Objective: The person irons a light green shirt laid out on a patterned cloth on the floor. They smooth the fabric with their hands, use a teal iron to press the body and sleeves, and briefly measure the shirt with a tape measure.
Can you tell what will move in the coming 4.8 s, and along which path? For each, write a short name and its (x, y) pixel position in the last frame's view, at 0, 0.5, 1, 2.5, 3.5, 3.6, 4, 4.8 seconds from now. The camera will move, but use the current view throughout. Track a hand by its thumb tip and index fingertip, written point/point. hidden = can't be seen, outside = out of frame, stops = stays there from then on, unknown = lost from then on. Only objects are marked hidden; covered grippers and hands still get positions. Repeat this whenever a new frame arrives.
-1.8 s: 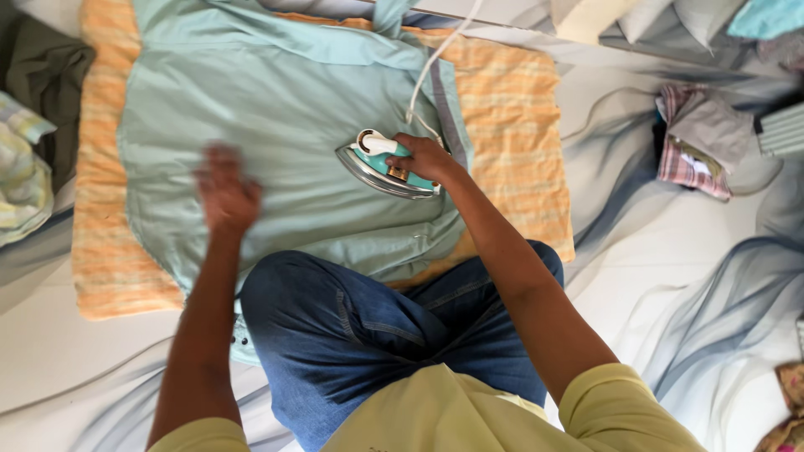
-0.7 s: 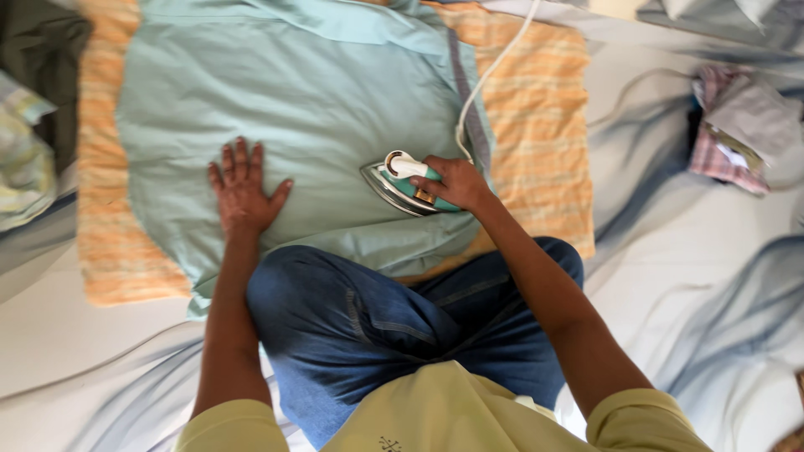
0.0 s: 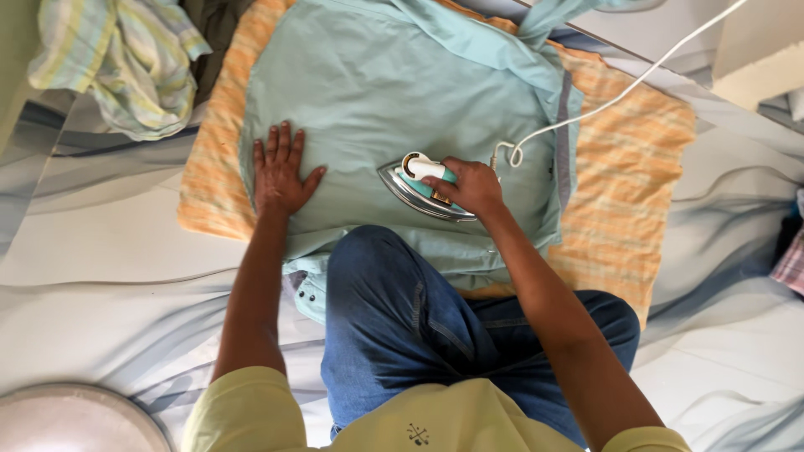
teal and white iron: (426, 188) (365, 166) (316, 160) (290, 165) (297, 198) (301, 199) (337, 201) (458, 214)
left hand: (323, 168)/(297, 129) (310, 167)/(288, 127) (275, 176)/(231, 143) (262, 207)/(222, 162) (237, 178)/(226, 160) (255, 182)/(229, 159) (259, 190)/(220, 168) (376, 219)/(363, 188)
right hand: (425, 178)/(443, 173) (357, 154)/(381, 154) (303, 147)/(331, 146) (278, 156)/(307, 144) (289, 198)/(311, 180) (293, 200)/(310, 184) (329, 203)/(344, 188) (457, 210)/(470, 204)

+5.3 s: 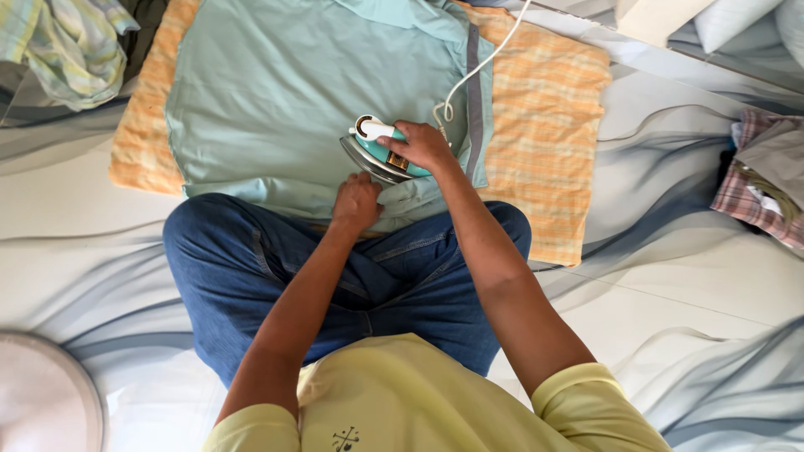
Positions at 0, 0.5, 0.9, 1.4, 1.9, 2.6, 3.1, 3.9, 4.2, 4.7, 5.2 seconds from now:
teal and white iron: (383, 151) (390, 153) (387, 142) (379, 156) (362, 159) (349, 151) (317, 141) (255, 139) (231, 141) (208, 138) (204, 145)
light green shirt: (324, 103) (324, 105) (321, 99) (328, 92) (321, 97) (321, 97) (325, 79) (310, 83) (307, 84) (310, 81) (305, 77)
left hand: (380, 209)/(377, 191) (381, 227)/(396, 206) (394, 218)/(398, 211) (386, 226)/(382, 210) (355, 210)/(333, 195) (235, 161)/(214, 144) (206, 157)/(206, 161) (194, 163)/(185, 159) (191, 164)/(180, 163) (194, 166)/(184, 166) (194, 170)/(183, 171)
right hand: (377, 140)/(397, 141) (385, 139)/(403, 134) (386, 133)/(398, 118) (389, 154)/(392, 140) (372, 154)/(375, 141) (356, 148)/(363, 134) (320, 134)/(329, 124) (247, 131)/(274, 129) (221, 130)/(247, 126) (192, 125)/(222, 121) (199, 134)/(207, 122)

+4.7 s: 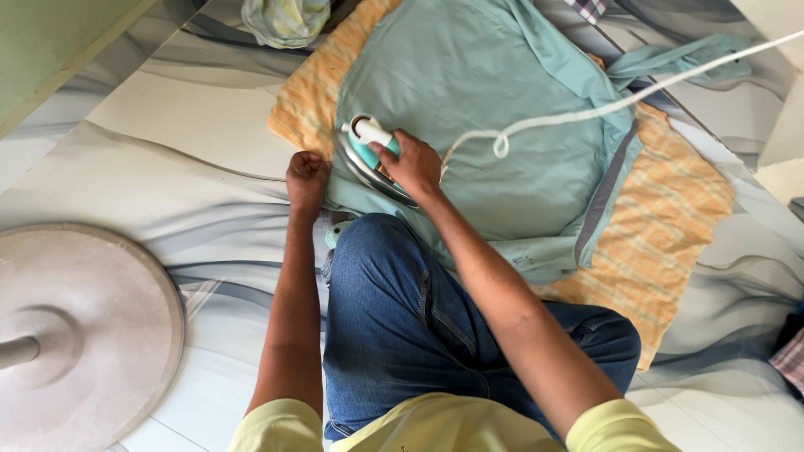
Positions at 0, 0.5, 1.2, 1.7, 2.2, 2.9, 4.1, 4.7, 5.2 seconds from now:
teal and white iron: (374, 159) (372, 169) (375, 134) (426, 165) (510, 204) (483, 184) (554, 213) (515, 181) (429, 140)
left hand: (329, 162)/(319, 159) (327, 167)/(317, 165) (328, 169)/(318, 167) (331, 167)/(321, 164) (328, 164)/(324, 162) (406, 182)/(370, 131) (406, 186)/(364, 128) (408, 177)/(361, 125) (407, 179)/(360, 129)
right hand: (370, 144)/(392, 147) (376, 159)/(383, 146) (377, 114)/(391, 120) (427, 153)/(434, 145) (519, 197)/(523, 187) (487, 175)/(498, 171) (562, 201)/(572, 211) (521, 167)/(526, 173) (433, 122)/(442, 122)

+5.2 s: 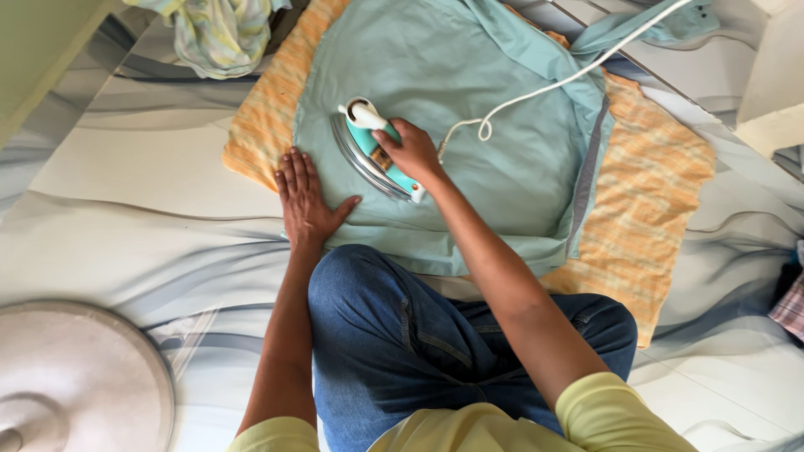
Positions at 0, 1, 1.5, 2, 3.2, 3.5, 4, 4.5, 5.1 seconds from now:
teal and white iron: (376, 151) (501, 172) (556, 180) (558, 186) (547, 171) (547, 142) (527, 161) (516, 128) (518, 171)
left hand: (360, 197)/(300, 154) (360, 201)/(302, 157) (356, 213)/(305, 165) (497, 249)/(494, 222) (475, 201)/(470, 162) (478, 211)/(458, 159) (453, 183)/(430, 138) (443, 179)/(420, 133) (442, 179)/(450, 146)
right hand: (375, 133)/(385, 129) (502, 160)/(509, 151) (559, 156)/(562, 164) (556, 160)/(558, 167) (543, 156)/(544, 164) (539, 121)/(539, 132) (510, 143)/(511, 155) (504, 107)/(505, 120) (500, 161)/(511, 155)

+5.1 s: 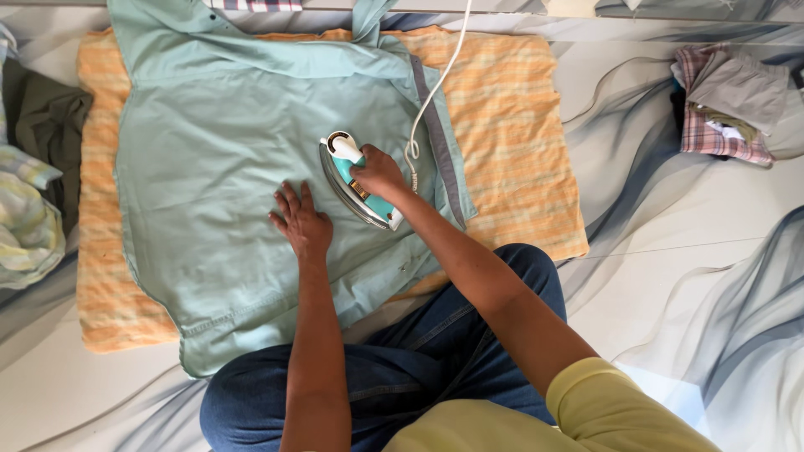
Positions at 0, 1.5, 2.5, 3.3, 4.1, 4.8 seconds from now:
teal and white iron: (354, 180) (511, 128) (520, 137) stops
light green shirt: (283, 182) (283, 182) (275, 187) (279, 188) (266, 187) (272, 188)
left hand: (316, 215)/(302, 183) (343, 204)/(316, 178) (399, 263)/(391, 248) (407, 217)/(387, 215) (92, 282)/(82, 283) (90, 220)/(68, 215)
right hand: (351, 167)/(362, 154) (505, 147)/(506, 139) (427, 227)/(425, 220) (418, 207)/(420, 200) (434, 180)/(438, 176) (415, 138)/(413, 126)

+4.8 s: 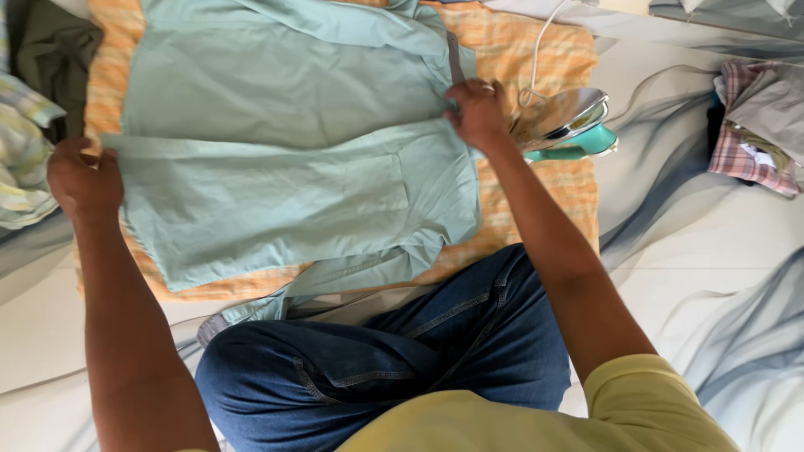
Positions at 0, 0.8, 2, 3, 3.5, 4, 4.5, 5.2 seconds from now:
light green shirt: (295, 148) (300, 143) (292, 148) (310, 154) (307, 148) (309, 149) (309, 157) (313, 154)
left hand: (113, 159)/(91, 151) (175, 243)/(158, 244) (171, 250)/(164, 265) (193, 261)/(179, 249) (175, 257)/(170, 253) (190, 265)/(171, 273) (270, 223)/(257, 208) (351, 213)/(349, 198)
right hand: (451, 116)/(451, 103) (470, 189)/(479, 188) (449, 179)/(450, 177) (406, 233)/(396, 222) (414, 229)/(398, 227) (373, 251)/(373, 245) (358, 256)/(357, 249) (372, 305)/(372, 299)

